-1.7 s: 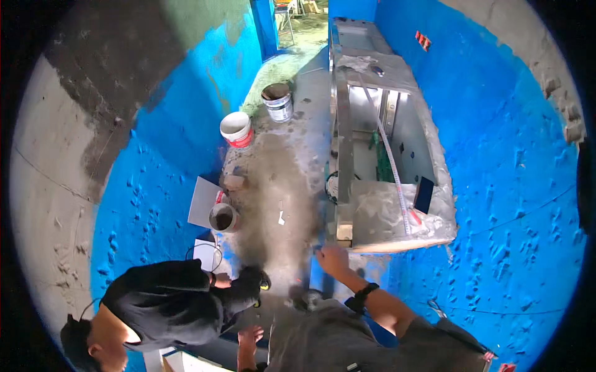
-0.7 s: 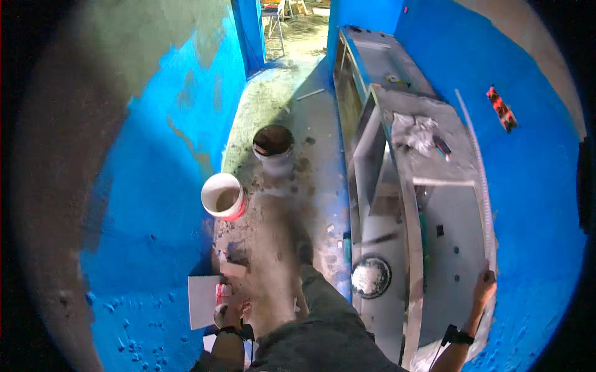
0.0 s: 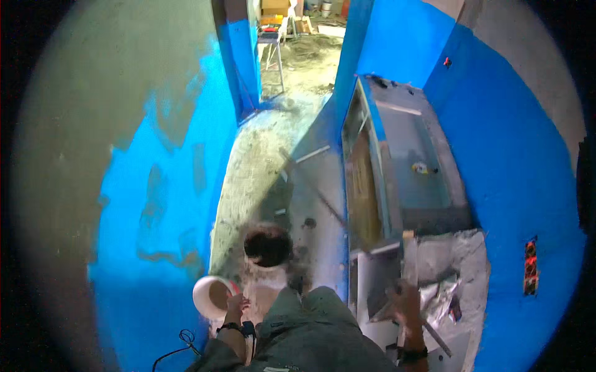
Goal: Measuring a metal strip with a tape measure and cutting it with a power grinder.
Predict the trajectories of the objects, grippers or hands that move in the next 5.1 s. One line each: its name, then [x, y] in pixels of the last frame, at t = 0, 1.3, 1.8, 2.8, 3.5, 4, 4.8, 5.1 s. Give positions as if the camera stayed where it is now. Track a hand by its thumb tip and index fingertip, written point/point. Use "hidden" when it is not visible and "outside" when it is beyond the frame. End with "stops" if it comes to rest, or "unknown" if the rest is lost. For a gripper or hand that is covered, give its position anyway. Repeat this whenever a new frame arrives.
long steel measuring ruler: [359, 244] [321, 53] [322, 32] [371, 11] [379, 18] [391, 17] [421, 40] [421, 47]
left hand: [243, 289]/[245, 292] [252, 90]/[255, 93] [254, 69]/[257, 70] [299, 32]/[299, 33] [358, 12]/[359, 13] [382, 18]/[382, 19] [417, 42]/[419, 44] [428, 52]/[426, 52]
right hand: [390, 289]/[396, 287] [337, 71]/[339, 74] [323, 38]/[323, 40] [360, 17]/[359, 17] [378, 21]/[376, 21] [388, 21]/[385, 22] [417, 40]/[415, 41] [419, 49]/[417, 49]

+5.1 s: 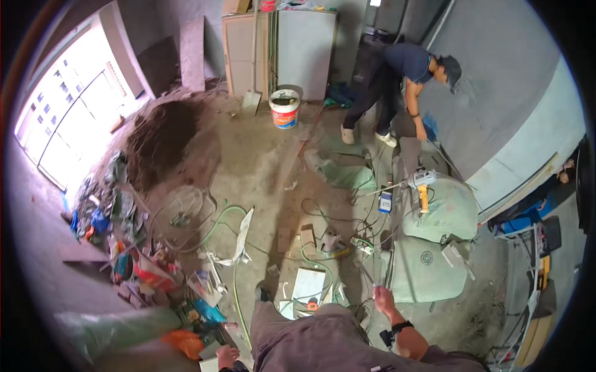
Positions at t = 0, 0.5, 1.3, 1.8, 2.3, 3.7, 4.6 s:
long steel measuring ruler: [374, 286] [333, 280] [333, 183] [333, 160] [350, 123] hidden hidden
left hand: [226, 340]/[227, 344] [205, 221]/[206, 222] [220, 130]/[219, 134] [280, 78]/[279, 81] [291, 74]/[291, 76] [391, 55]/[390, 57] [434, 38]/[435, 38]
right hand: [372, 288]/[373, 293] [324, 290]/[325, 295] [321, 180]/[326, 185] [329, 157]/[327, 160] [345, 120]/[342, 121] [382, 88]/[381, 92] [401, 86]/[397, 87]

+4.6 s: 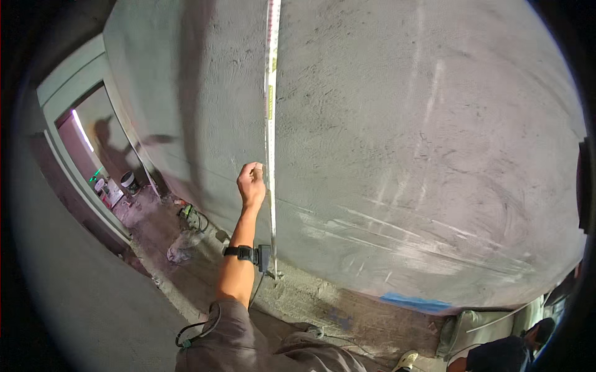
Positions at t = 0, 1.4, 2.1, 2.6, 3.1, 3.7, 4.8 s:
metal trim strip with printed film: [271, 102] hidden outside [316, 59] hidden hidden hidden
right hand: [393, 367]/[392, 371] outside [459, 326]/[462, 324] outside unknown

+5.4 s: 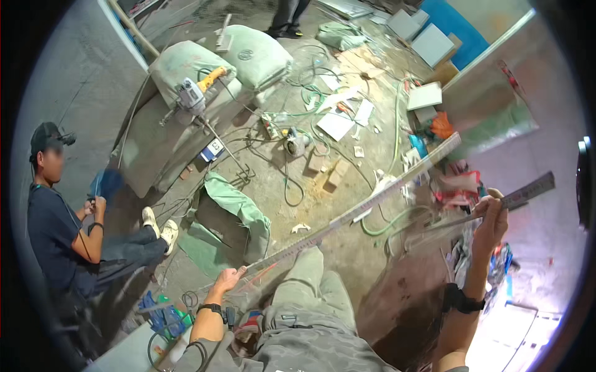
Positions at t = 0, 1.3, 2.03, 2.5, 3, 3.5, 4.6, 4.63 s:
long steel measuring ruler: [475, 215] hidden [338, 149] [353, 98] [333, 144] [347, 162] [371, 159] [371, 158]
metal trim strip with printed film: [363, 206] [218, 266] [342, 184] [358, 204] [328, 204] [353, 186] [358, 178] [358, 178]
left hand: [245, 268]/[236, 280] [226, 236]/[220, 246] [375, 145]/[376, 144] [380, 165]/[380, 171] [358, 165]/[359, 171] [355, 170]/[356, 175] [362, 166]/[360, 165] [362, 166]/[360, 165]
right hand: [496, 201]/[488, 193] [377, 151]/[368, 146] [348, 152]/[340, 145] [330, 57]/[335, 71] [293, 170]/[300, 168] [329, 190]/[333, 185] [349, 176]/[350, 178] [349, 177]/[350, 178]

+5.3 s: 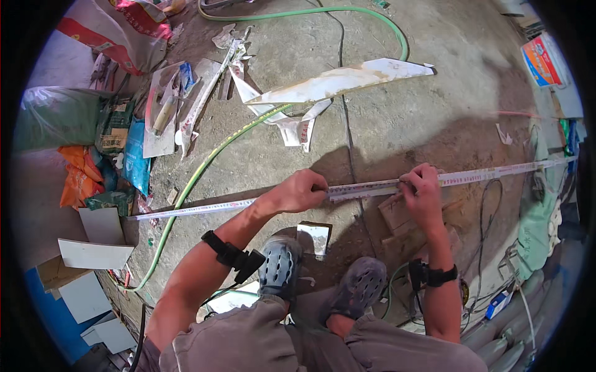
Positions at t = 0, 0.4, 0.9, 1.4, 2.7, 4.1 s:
long steel measuring ruler: [270, 200] [269, 199] [274, 198] [274, 198] [288, 208] [278, 208]
small tile shard: hidden hidden hidden [347, 218] [413, 196] [414, 194]
left hand: [324, 195]/[324, 192] [323, 193]/[323, 192] [323, 193]/[322, 193] [324, 192]/[324, 192] [330, 208]/[329, 209] [332, 207]/[331, 207]
right hand: [403, 185]/[405, 180] [404, 184]/[406, 180] [349, 228]/[346, 216] [349, 222]/[349, 209] [416, 194]/[415, 188] [416, 193]/[416, 190]

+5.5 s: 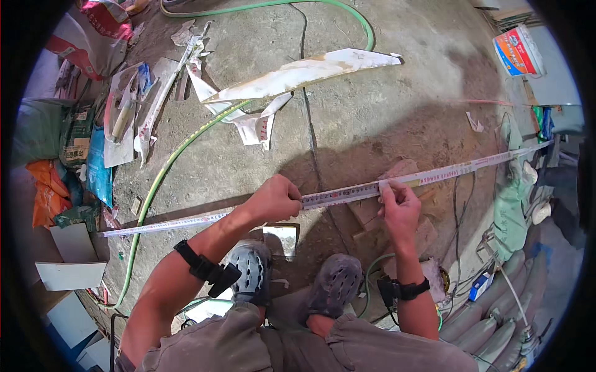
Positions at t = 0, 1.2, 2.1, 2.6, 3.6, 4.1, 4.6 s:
long steel measuring ruler: [250, 209] [251, 208] [217, 164] stops
metal trim strip with printed film: [436, 175] [436, 175] [436, 175] [458, 171] [402, 161] stops
handheld power grinder: [434, 277] [434, 277] [434, 277] [434, 277] [468, 264] [395, 186] [382, 163]
small tile shard: [384, 187] [382, 184] [360, 226] hidden hidden hidden hidden
left hand: [295, 205]/[298, 206] [296, 205]/[296, 206] [271, 152]/[269, 133] [321, 204]/[332, 186] [273, 187]/[268, 168] [273, 194]/[268, 176] [273, 191]/[267, 175]
right hand: [386, 186]/[385, 184] [383, 183]/[384, 186] [364, 224]/[365, 218] [400, 252]/[402, 250] [487, 290]/[484, 277] [424, 212]/[424, 201] [386, 202]/[392, 201]

